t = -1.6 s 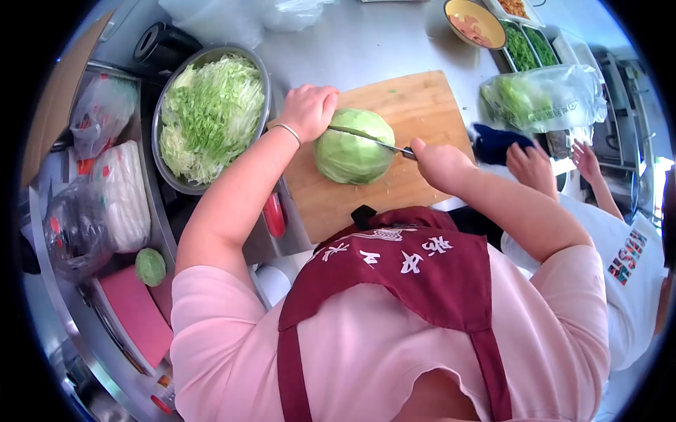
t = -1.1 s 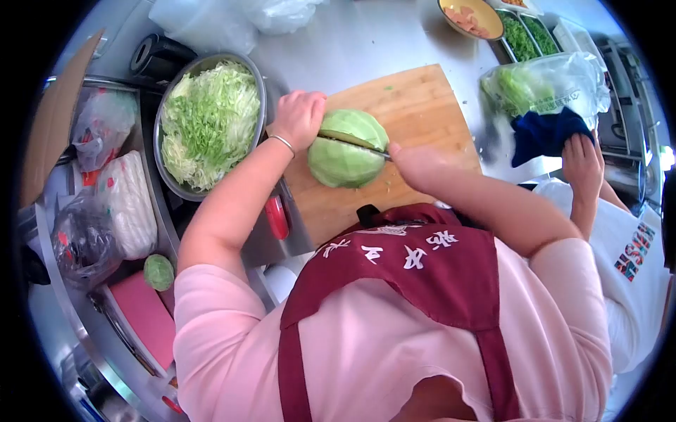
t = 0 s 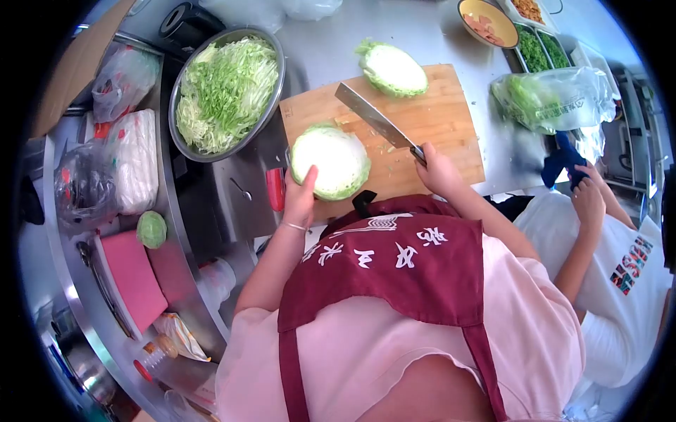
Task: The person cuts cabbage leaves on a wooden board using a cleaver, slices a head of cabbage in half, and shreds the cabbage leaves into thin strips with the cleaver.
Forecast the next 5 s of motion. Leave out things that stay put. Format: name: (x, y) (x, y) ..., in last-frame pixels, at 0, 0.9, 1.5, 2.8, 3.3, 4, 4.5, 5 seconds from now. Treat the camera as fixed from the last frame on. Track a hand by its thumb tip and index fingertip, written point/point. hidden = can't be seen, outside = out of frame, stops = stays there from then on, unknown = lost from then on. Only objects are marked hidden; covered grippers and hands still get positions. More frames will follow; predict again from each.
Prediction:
steel cleaver with dark handle: (378, 121) (398, 116) (375, 113) (354, 113) (343, 112) (355, 132) (347, 129) (345, 127)
green cabbage half: (330, 161) (318, 139) (334, 130) (333, 131) (337, 129) (342, 121) stops
left hand: (313, 167)/(304, 159) (300, 145)/(306, 143) (317, 130)/(322, 132) (317, 127)/(323, 130) (317, 128)/(324, 130) (325, 128)/(331, 130) stops
right hand: (418, 159)/(424, 154) (430, 164)/(438, 158) (413, 159)/(422, 158) (392, 154)/(403, 150) (383, 154)/(395, 149) (403, 177)/(416, 170) (392, 166)/(404, 160) (385, 158)/(397, 151)

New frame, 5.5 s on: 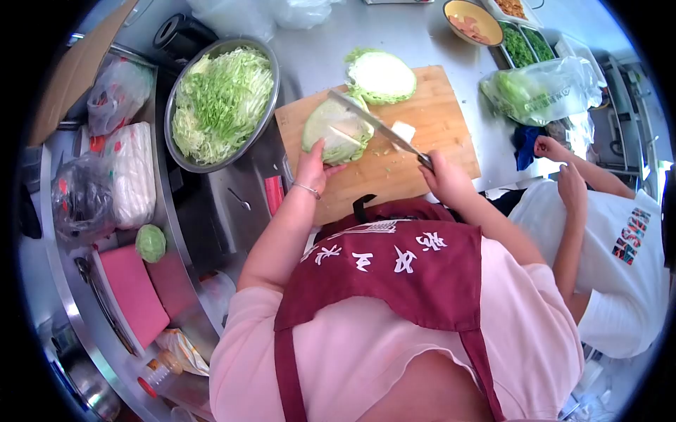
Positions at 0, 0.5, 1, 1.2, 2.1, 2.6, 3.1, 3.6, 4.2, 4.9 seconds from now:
steel cleaver with dark handle: (378, 124) (396, 118) (404, 113) (404, 108) (431, 105) (474, 108) (394, 117) (381, 123) stops
green cabbage half: (338, 130) (337, 132) (321, 133) (332, 129) (352, 156) (352, 156) (349, 153) (362, 152) stops
green cabbage half: (381, 76) (381, 76) (381, 76) (381, 76) (380, 76) (431, 89) stops
white cabbage core wedge: (401, 134) (417, 107) (447, 115) (447, 115) hidden hidden hidden hidden hidden hidden
left hand: (321, 139)/(328, 138) (319, 143)/(329, 144) (316, 151)/(289, 131) (326, 162)/(322, 132) (352, 75)/(331, 75) (418, 85)/(403, 79) (350, 161)/(346, 124) (374, 146)/(372, 137) stops
right hand: (421, 169)/(432, 162) (432, 174)/(441, 166) (437, 173)/(446, 166) (438, 170)/(446, 162) (453, 167)/(461, 162) (483, 166)/(489, 161) (431, 152)/(434, 144) (418, 146)/(432, 143) (418, 144)/(431, 142) (413, 147)/(425, 146)

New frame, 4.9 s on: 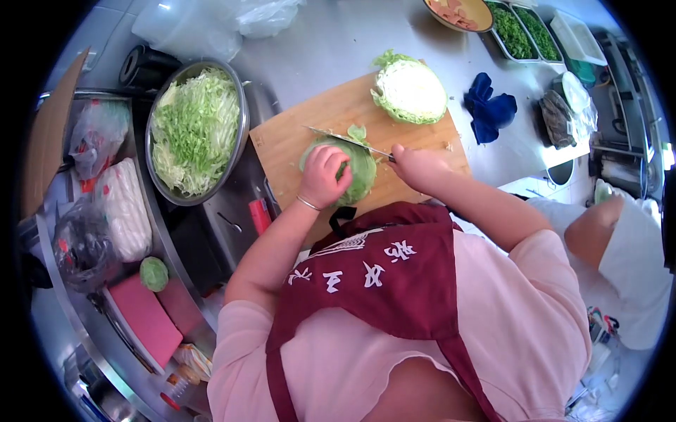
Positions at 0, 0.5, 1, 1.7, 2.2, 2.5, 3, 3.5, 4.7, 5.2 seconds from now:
steel cleaver with dark handle: (353, 142) (356, 146) (352, 140) (350, 142) (352, 148) (349, 142) (349, 149) (358, 158) (348, 144) (355, 162)
right hand: (392, 166)/(406, 161) (401, 170)/(416, 165) (399, 167)/(413, 163) (395, 168)/(409, 164) (390, 173)/(403, 169) (395, 170)/(408, 165) (386, 170)/(397, 163) (401, 185)/(414, 177) (387, 172)/(400, 167) (394, 189)/(407, 183)

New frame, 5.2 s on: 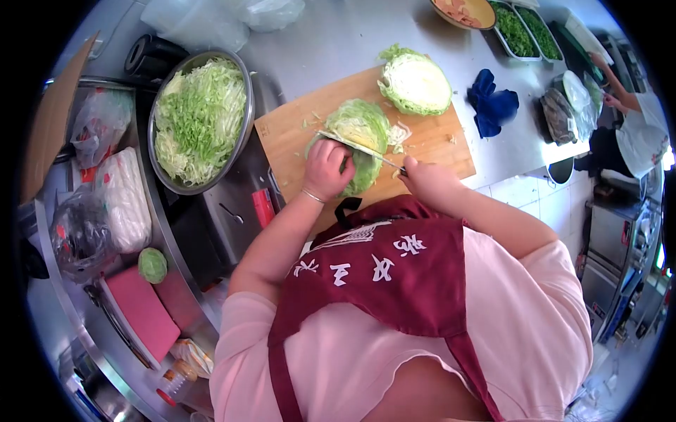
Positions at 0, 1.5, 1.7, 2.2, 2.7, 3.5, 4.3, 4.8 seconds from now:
steel cleaver with dark handle: (362, 150) (366, 144) (368, 135) (363, 150) (356, 139) (355, 137) (358, 132) (367, 159)
left hand: (349, 160)/(346, 155) (358, 189)/(364, 158) (358, 180)/(357, 153) (349, 162)/(350, 157) stops
right hand: (401, 176)/(413, 171) (398, 169)/(406, 166) (401, 167)/(408, 159) (404, 176)/(418, 169) (394, 164)/(405, 158) (392, 167)/(403, 163) (390, 165)/(401, 163) (399, 191)/(413, 187)

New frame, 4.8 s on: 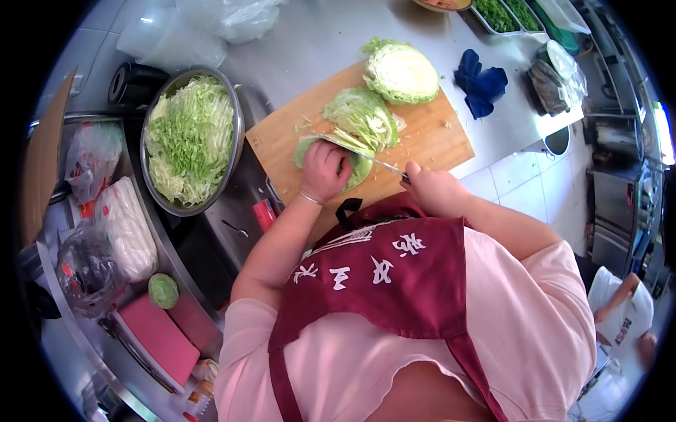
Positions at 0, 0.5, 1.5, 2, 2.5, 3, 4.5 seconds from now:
steel cleaver with dark handle: (363, 155) (350, 142) (349, 133) (362, 162) (344, 137) (362, 158) (380, 124)
left hand: (344, 159)/(344, 155) (344, 160)/(342, 157) (340, 168)/(340, 165) (341, 167)/(340, 162) (340, 167)/(339, 163) (341, 166)/(340, 162) (368, 188)/(371, 182)
right hand: (400, 183)/(413, 177) (395, 176)/(409, 170) (391, 170)/(406, 165) (395, 197)/(410, 192) (383, 175)/(397, 170) (394, 191)/(408, 187) (415, 174)/(427, 168)

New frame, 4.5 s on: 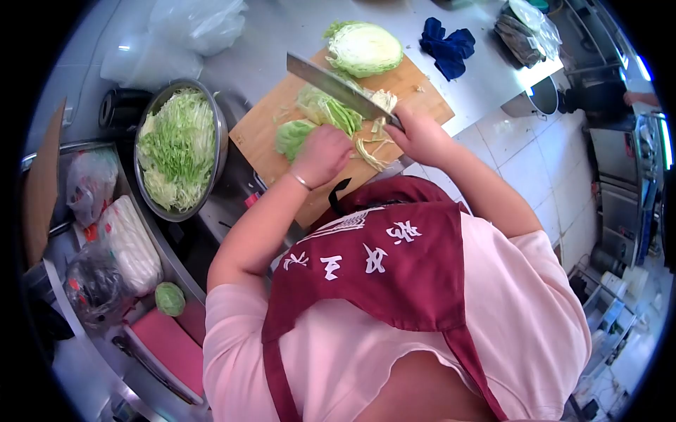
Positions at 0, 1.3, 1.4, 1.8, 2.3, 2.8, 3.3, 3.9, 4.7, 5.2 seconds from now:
steel cleaver with dark handle: (341, 91) (343, 73) (348, 58) (399, 56) (402, 59) (392, 63) (387, 59) (359, 67) (341, 79) (360, 71)
bunch of shredded cabbage: (330, 108) (330, 108) (330, 108) (343, 108) (345, 109) (346, 110) (344, 104) (192, 112) (172, 134) (174, 143)
left hand: (345, 158)/(346, 151) (362, 151)/(363, 148) (367, 148)/(369, 145) (325, 117)/(351, 84) (327, 122)/(360, 87) (330, 120)/(351, 95) (329, 106)/(341, 83) (188, 128)/(166, 102) (194, 148)/(154, 140) (207, 116)/(205, 113)
right hand: (385, 131)/(397, 125) (390, 116)/(398, 109) (399, 109)/(406, 103) (440, 110)/(442, 104) (440, 111)/(444, 107) (433, 112)/(438, 109) (427, 108)/(435, 107) (406, 109)/(413, 105) (388, 115)/(398, 109) (405, 111)/(414, 107)

